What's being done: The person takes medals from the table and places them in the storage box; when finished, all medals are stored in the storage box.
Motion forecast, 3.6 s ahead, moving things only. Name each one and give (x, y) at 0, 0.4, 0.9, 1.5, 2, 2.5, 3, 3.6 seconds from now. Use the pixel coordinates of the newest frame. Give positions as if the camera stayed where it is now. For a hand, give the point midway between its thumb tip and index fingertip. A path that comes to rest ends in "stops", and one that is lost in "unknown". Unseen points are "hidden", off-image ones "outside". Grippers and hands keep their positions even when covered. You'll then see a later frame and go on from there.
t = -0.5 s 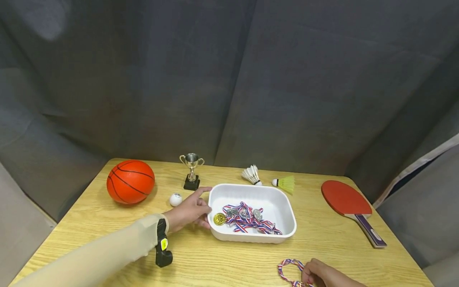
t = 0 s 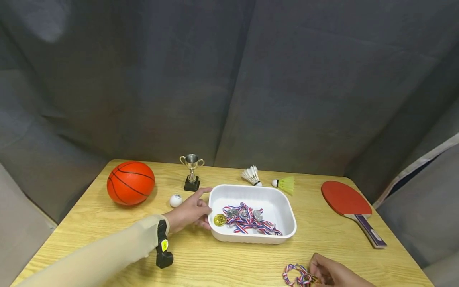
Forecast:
gold medal with striped ribbon: (307, 278) (318, 261) (335, 208) (343, 145) (303, 166) (279, 198) (273, 214) (270, 218)
right hand: (314, 269) (324, 256) (342, 203) (350, 147) (310, 165) (285, 194) (275, 207) (274, 212)

